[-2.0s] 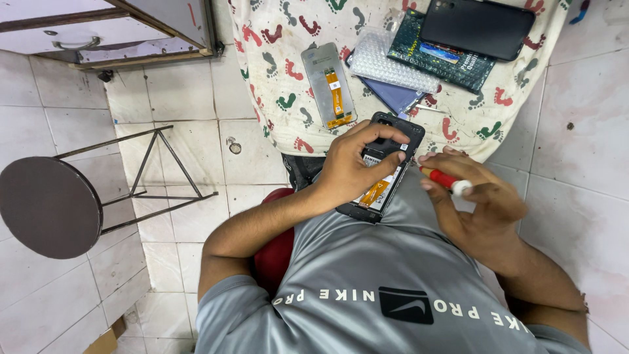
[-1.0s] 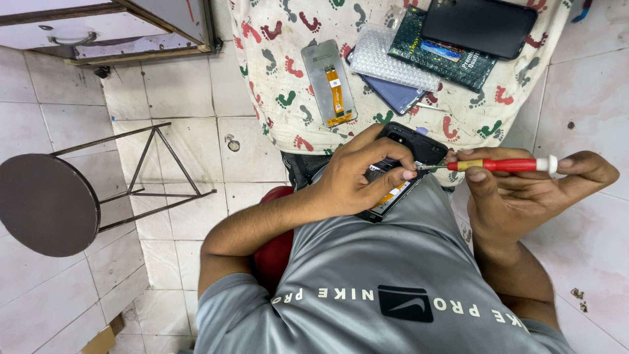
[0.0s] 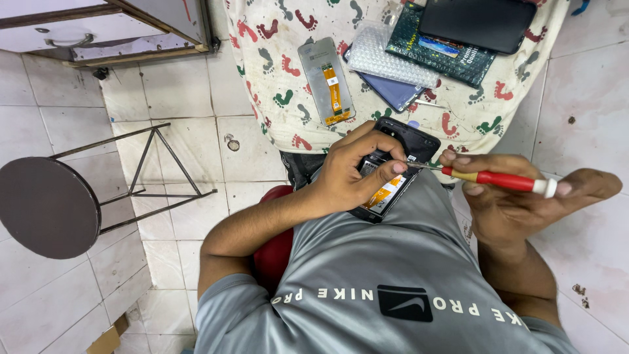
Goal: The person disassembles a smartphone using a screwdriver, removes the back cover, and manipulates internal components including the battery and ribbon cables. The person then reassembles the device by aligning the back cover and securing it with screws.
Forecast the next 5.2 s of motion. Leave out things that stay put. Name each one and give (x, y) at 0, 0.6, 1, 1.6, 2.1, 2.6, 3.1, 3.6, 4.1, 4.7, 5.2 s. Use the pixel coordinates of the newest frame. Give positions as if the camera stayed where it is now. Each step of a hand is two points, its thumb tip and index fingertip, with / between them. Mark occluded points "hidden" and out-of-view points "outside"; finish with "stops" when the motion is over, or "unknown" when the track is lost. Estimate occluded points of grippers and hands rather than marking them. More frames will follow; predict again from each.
opened black smartphone with exposed battery: (389, 170) (368, 168) (368, 168) (370, 167) (372, 170) (372, 169) (373, 168) (373, 167) (377, 160) (384, 166) (388, 168)
red and yellow screwdriver: (486, 177) (480, 186) (464, 181) (460, 179) (452, 175) (447, 179) (439, 183) (445, 173) (519, 152) (502, 163) (508, 174)
left hand: (405, 167)/(399, 156) (392, 145)/(382, 115) (388, 140)/(383, 117) (392, 138)/(389, 108) (395, 143)/(391, 119) (396, 142)/(393, 120) (397, 139)/(393, 118) (397, 139)/(393, 119) (404, 143)/(391, 97) (411, 161)/(410, 150) (410, 162)/(409, 153)
right hand: (475, 175)/(577, 159) (459, 184)/(485, 170) (439, 178)/(460, 163) (436, 179)/(450, 164) (421, 171)/(464, 151) (417, 171)/(446, 165) (413, 177)/(431, 173) (419, 168)/(432, 156) (511, 154)/(607, 136) (501, 167)/(595, 158) (509, 180)/outside

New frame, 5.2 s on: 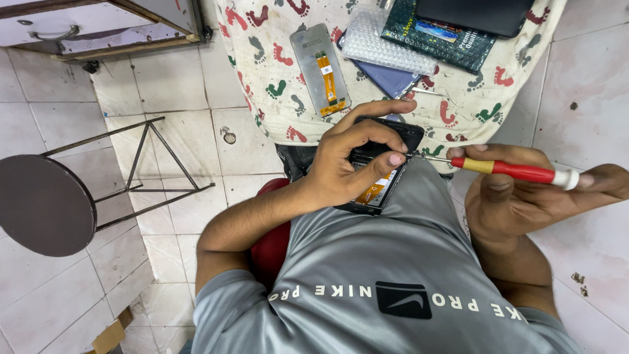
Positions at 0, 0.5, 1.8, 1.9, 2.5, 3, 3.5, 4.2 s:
red and yellow screwdriver: (496, 167) (487, 157) (437, 153) (435, 149) (432, 144) (443, 138) (484, 141) (486, 147)
left hand: (399, 160)/(399, 151) (399, 151)/(399, 139) (398, 143)/(388, 108) (398, 143)/(387, 109) (399, 143)/(387, 106) (398, 139)/(390, 104) (397, 138)/(396, 124) (398, 141)/(394, 132)
right hand: (497, 174)/(617, 170) (477, 165)/(537, 150) (402, 154)/(427, 125) (405, 155)/(427, 127) (408, 145)/(435, 132) (418, 136)/(489, 134) (464, 147)/(533, 148) (468, 153)/(481, 142)

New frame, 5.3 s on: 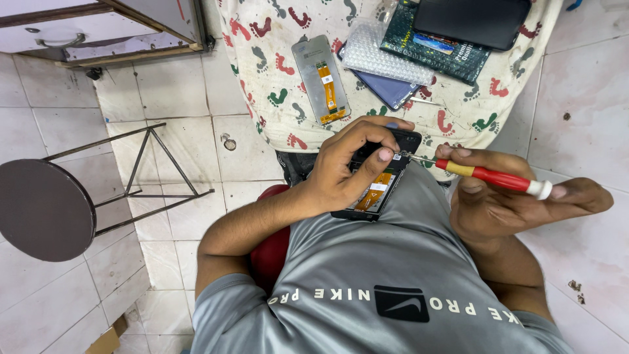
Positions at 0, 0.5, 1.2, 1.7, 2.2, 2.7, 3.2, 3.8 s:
red and yellow screwdriver: (481, 173) (470, 170) (451, 162) (448, 157) (441, 150) (449, 143) (457, 152) (464, 122)
left hand: (389, 152)/(391, 148) (387, 150)/(391, 142) (392, 147)/(391, 101) (396, 149)/(395, 99) (395, 157)/(397, 97) (390, 148)/(407, 103) (393, 143)/(409, 107) (399, 137)/(397, 109)
right hand: (471, 181)/(481, 155) (456, 177)/(473, 156) (438, 170)/(451, 146) (420, 155)/(433, 138) (424, 151)/(437, 128) (423, 148)/(433, 132) (415, 144)/(441, 124) (456, 127)/(528, 120)

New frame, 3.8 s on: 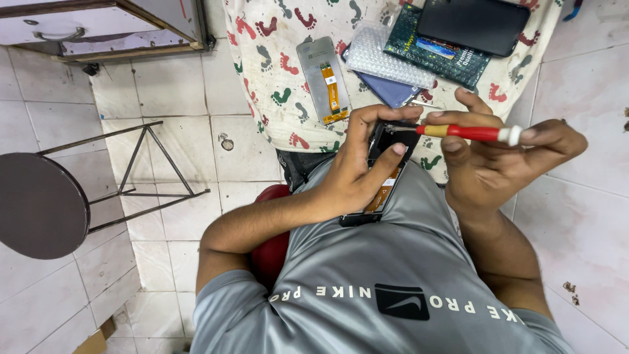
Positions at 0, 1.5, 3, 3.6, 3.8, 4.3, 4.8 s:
red and yellow screwdriver: (458, 132) (481, 140) (482, 166) (479, 156) (481, 157) (472, 157) (454, 158)
left hand: (398, 145)/(395, 117) (397, 153)/(394, 146) (391, 153)/(402, 126) (396, 154)/(398, 117) (394, 154)/(398, 119) (401, 160)/(404, 117) (399, 157)/(410, 113)
right hand: (451, 137)/(517, 131) (483, 138)/(545, 133) (469, 162)/(530, 156) (464, 150)/(523, 160) (467, 153)/(528, 172) (453, 154)/(521, 167) (433, 156)/(465, 127)

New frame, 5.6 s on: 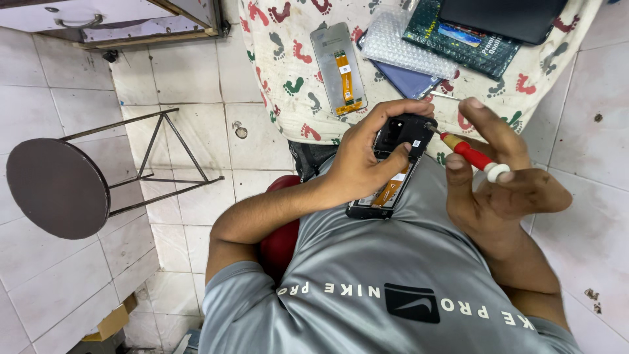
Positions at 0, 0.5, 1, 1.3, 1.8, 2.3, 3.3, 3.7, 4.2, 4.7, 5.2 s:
opened black smartphone with exposed battery: (391, 166) (394, 167) (396, 166) (397, 167) (396, 167) (395, 167) (393, 167) (391, 164) (389, 163) (388, 164) (329, 169)
red and yellow screwdriver: (468, 152) (500, 152) (511, 156) (512, 162) (509, 175) (493, 170) (494, 152) (474, 157) (477, 143) (479, 142) (521, 136)
left hand: (404, 147)/(418, 108) (420, 150)/(425, 121) (422, 154)/(424, 141) (419, 149)/(421, 141) (418, 149)/(421, 142) (413, 142)/(426, 129) (408, 144)/(415, 91) (406, 143)/(388, 74) (406, 141)/(396, 74) (406, 141)/(401, 76) (313, 164)/(341, 116)
right hand: (446, 145)/(485, 132) (485, 152)/(576, 154) (505, 155)/(590, 150) (509, 159)/(601, 154) (491, 176)/(538, 159) (490, 165)/(495, 155) (470, 147)/(569, 140) (457, 147)/(513, 132) (458, 137)/(524, 153) (460, 139)/(521, 155) (510, 139)/(581, 138)

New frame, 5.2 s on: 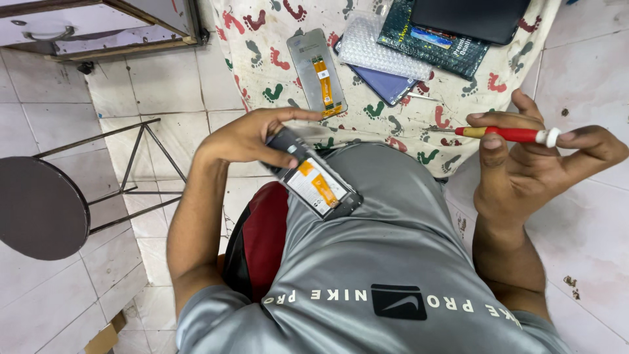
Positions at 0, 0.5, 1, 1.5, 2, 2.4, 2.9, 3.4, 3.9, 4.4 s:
opened black smartphone with exposed battery: (312, 173) (345, 164) (380, 154) (380, 154) (378, 156) (378, 156) (382, 159) (382, 165) stops
red and yellow screwdriver: (494, 133) (492, 141) (477, 142) (485, 164) (470, 180) (462, 175) (460, 158) (440, 179) (438, 171) (451, 162)
left hand: (295, 169)/(321, 120) (358, 150)/(362, 121) (390, 159)/(396, 140) (383, 160)/(384, 150) (384, 158)/(386, 150) (390, 158)/(393, 137) (391, 160)/(378, 102) (378, 137)/(380, 103) (376, 140)/(382, 115) (374, 140)/(381, 114)
right hand: (484, 136)/(549, 132) (482, 140)/(551, 136) (484, 143)/(541, 139) (486, 169)/(571, 167) (465, 181)/(476, 165) (451, 168)/(451, 164) (444, 152)/(458, 143) (406, 168)/(425, 141) (416, 167)/(426, 142) (422, 165)/(440, 143)

